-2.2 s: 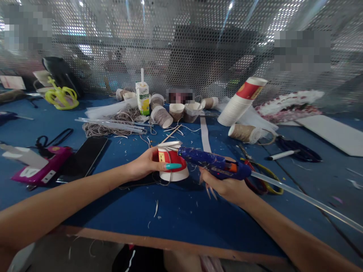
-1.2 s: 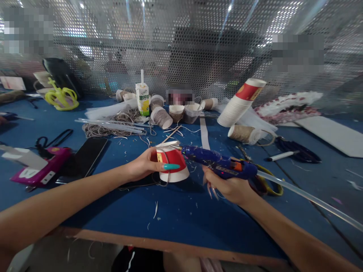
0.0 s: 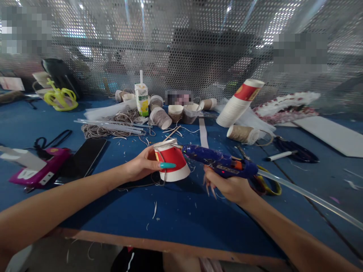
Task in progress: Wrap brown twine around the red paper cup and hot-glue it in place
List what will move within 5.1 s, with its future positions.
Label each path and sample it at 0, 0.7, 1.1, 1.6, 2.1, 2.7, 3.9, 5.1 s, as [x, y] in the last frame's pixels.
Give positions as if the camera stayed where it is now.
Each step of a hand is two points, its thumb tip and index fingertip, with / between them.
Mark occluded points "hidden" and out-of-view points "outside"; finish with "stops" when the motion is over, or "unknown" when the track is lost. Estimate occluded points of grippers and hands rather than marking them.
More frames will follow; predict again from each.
red and white paper cup: [171, 162] [171, 161] [171, 161] [169, 158] [165, 156] [164, 151] [172, 167] [166, 167]
blue hot glue gun: [221, 161] [222, 159] [221, 158] [212, 142] [209, 147] stops
strand of brown twine: [165, 177] [165, 176] [163, 176] [162, 174] [164, 173] [172, 167] [192, 150] [188, 156]
left hand: [165, 168]/[176, 147] [164, 167]/[176, 146] [163, 166]/[173, 149] [164, 161]/[170, 147] [169, 159]/[167, 147] [164, 154]/[163, 136] [168, 160]/[175, 154] [160, 151]/[170, 157]
right hand: [203, 167]/[211, 184] [204, 166]/[209, 181] [205, 165]/[208, 179] [202, 145]/[214, 147] [207, 147]/[215, 137] [183, 173]/[178, 161] [215, 142]/[216, 164] [203, 152]/[207, 170]

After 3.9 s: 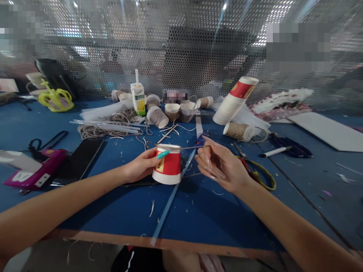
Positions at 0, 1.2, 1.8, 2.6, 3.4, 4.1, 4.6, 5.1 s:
red and white paper cup: [168, 165] [162, 165] [160, 166] [160, 167] [162, 164] [161, 163] [160, 163] [158, 161]
strand of brown twine: [187, 148] [184, 153] [182, 156] [181, 157] [186, 164] [184, 165] [183, 165] [181, 164]
left hand: [163, 158]/[171, 152] [156, 150]/[166, 156] [156, 150]/[163, 155] [157, 160]/[170, 157] [157, 145]/[174, 159] [153, 141]/[173, 157] stops
right hand: [209, 139]/[211, 160] [198, 149]/[203, 167] [190, 154]/[196, 169] [184, 155]/[190, 170] unknown

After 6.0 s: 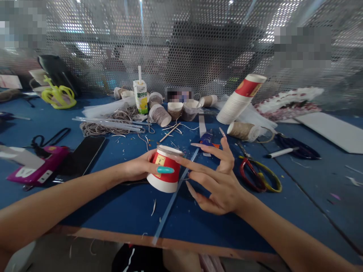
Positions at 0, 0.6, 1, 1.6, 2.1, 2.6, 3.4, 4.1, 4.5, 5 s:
red and white paper cup: [166, 168] [166, 162] [161, 160] [165, 158] [165, 169] [166, 171] stops
strand of brown twine: [178, 155] [188, 165] [183, 162] [190, 157] [185, 161] [185, 165] [185, 168] [186, 168] [188, 169] [185, 165]
left hand: [168, 172]/[179, 156] [164, 160]/[177, 150] [166, 168]/[173, 152] [164, 162]/[170, 145] [170, 170]/[179, 159] [171, 172]/[181, 159] [171, 175]/[184, 160] stops
right hand: [193, 181]/[192, 183] [206, 171]/[210, 157] [186, 179]/[192, 163] [208, 151]/[209, 150] [191, 168]/[182, 156] [191, 169]/[180, 160] [191, 171]/[181, 164] [191, 170]/[183, 167] [196, 178]/[180, 158] [189, 172]/[179, 160]

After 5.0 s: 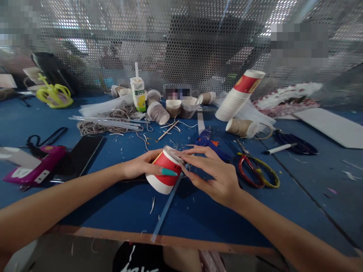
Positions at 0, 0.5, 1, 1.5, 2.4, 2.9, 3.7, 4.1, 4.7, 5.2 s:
red and white paper cup: [164, 170] [164, 167] [161, 160] [158, 150] [160, 149] [164, 155] stops
blue hot glue gun: [206, 140] [206, 140] [206, 140] [206, 143] [222, 133] [216, 147] [208, 165] stops
strand of brown twine: [183, 162] [185, 163] [181, 159] [174, 153] [164, 145] [163, 144] [163, 146] stops
left hand: [167, 173]/[181, 156] [161, 164]/[176, 155] [162, 167]/[172, 146] [151, 147]/[167, 138] [157, 153]/[169, 144] [168, 166]/[170, 146] [167, 170]/[170, 144] [168, 169]/[170, 145] [168, 170]/[173, 146] [166, 169]/[174, 147]
right hand: [187, 169]/[177, 157] [190, 179]/[179, 148] [212, 148]/[211, 137] [205, 152]/[213, 144] [210, 145]/[205, 155] unknown

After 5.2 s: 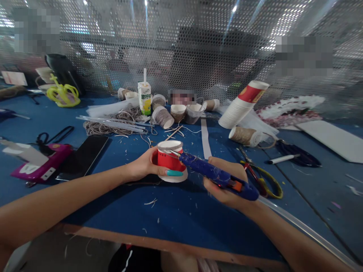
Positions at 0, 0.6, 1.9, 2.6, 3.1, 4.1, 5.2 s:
blue hot glue gun: [219, 174] [221, 174] [224, 169] [224, 167] [208, 147] stops
strand of brown twine: [169, 153] [169, 155] [170, 156] [171, 157] [173, 154] [180, 156] [193, 157]
left hand: [172, 174]/[179, 152] [171, 174]/[179, 150] [168, 172]/[177, 145] [167, 173]/[175, 149] [170, 170]/[176, 151] [167, 167]/[178, 153] [173, 171]/[183, 148]
right hand: [205, 175]/[214, 183] [207, 173]/[214, 181] [210, 169]/[218, 180] [210, 165]/[219, 178] [202, 151]/[213, 151] [209, 154]/[186, 160] [219, 156]/[221, 173]

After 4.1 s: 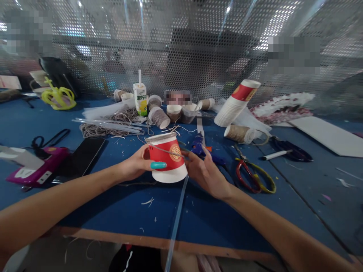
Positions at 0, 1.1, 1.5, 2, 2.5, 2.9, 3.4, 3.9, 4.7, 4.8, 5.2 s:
red and white paper cup: [167, 158] [168, 165] [168, 166] [167, 167] [167, 168] [167, 167] [166, 168] [166, 165] [163, 164] stops
strand of brown twine: [174, 155] [186, 155] [187, 156] [186, 156] [185, 158] [182, 158] [178, 160] [176, 156] [174, 158] [174, 157] [180, 158]
left hand: [161, 165]/[173, 151] [168, 169]/[177, 147] [162, 160]/[178, 149] [158, 158]/[175, 151] [156, 161]/[174, 150] [158, 161]/[173, 149] [159, 160]/[172, 150] [168, 174]/[173, 146] [161, 171]/[172, 145] [159, 170]/[172, 144] [157, 168]/[171, 144]
right hand: [201, 151]/[181, 159] [210, 153]/[213, 170] [210, 151]/[213, 171] [201, 150]/[209, 168] [196, 145]/[197, 155] [219, 158]/[210, 158] [206, 169]/[195, 186] [206, 165]/[193, 183] [206, 163]/[196, 182] [207, 161]/[196, 181] [211, 155]/[201, 175]

